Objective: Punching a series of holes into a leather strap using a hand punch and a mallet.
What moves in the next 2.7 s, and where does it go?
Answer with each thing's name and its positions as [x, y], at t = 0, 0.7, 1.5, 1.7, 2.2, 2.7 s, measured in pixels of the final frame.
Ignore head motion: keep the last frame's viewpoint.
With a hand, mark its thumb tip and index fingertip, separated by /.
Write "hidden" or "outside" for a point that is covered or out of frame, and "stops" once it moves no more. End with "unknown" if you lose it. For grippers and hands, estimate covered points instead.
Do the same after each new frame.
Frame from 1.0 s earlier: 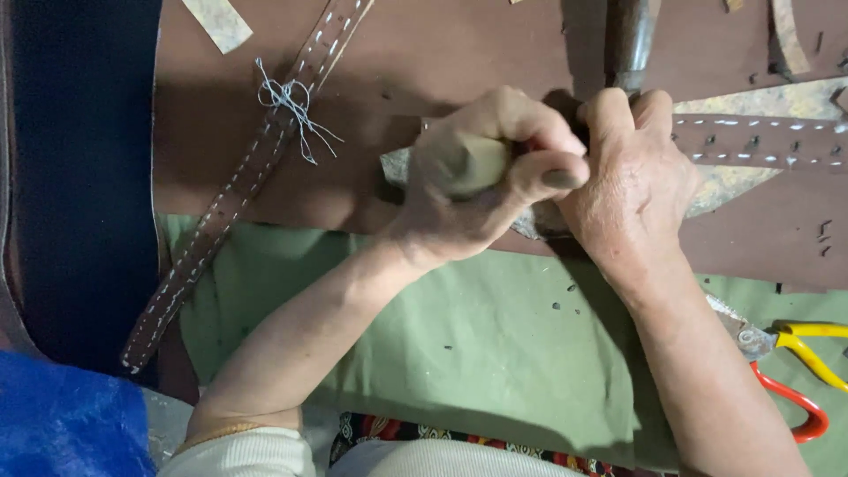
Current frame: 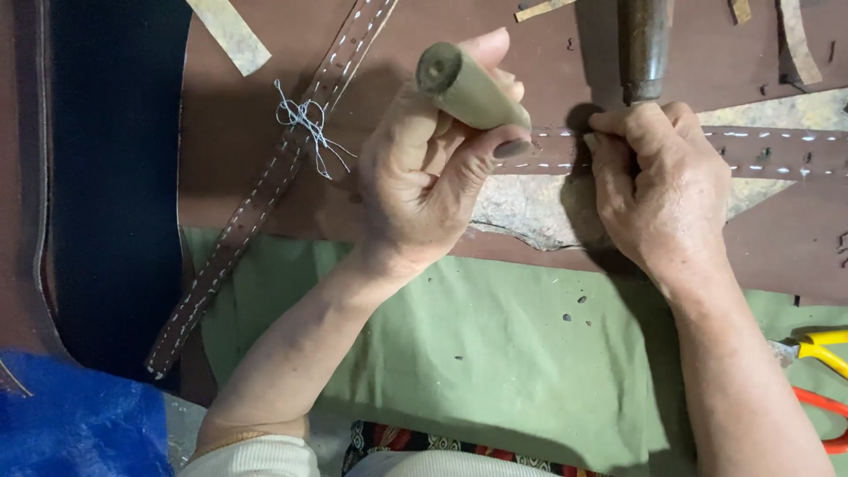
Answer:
hand punch with wooden handle: [470, 90] [487, 99] [542, 130] [552, 149] [574, 162] [576, 133]
dark bar-shaped mallet: [643, 60] [641, 64] [644, 54] [626, 16] outside [816, 7]
left hand: [518, 143]/[486, 64] [524, 148]/[495, 77] [570, 162]/[547, 97] [574, 186]/[559, 106] [579, 197]/[582, 136] [570, 170]/[580, 104]
right hand: [601, 142]/[594, 127] [601, 143]/[593, 130] [608, 140]/[592, 119] [635, 146]/[671, 47] outside/[758, 118] [743, 139]/[706, 100]

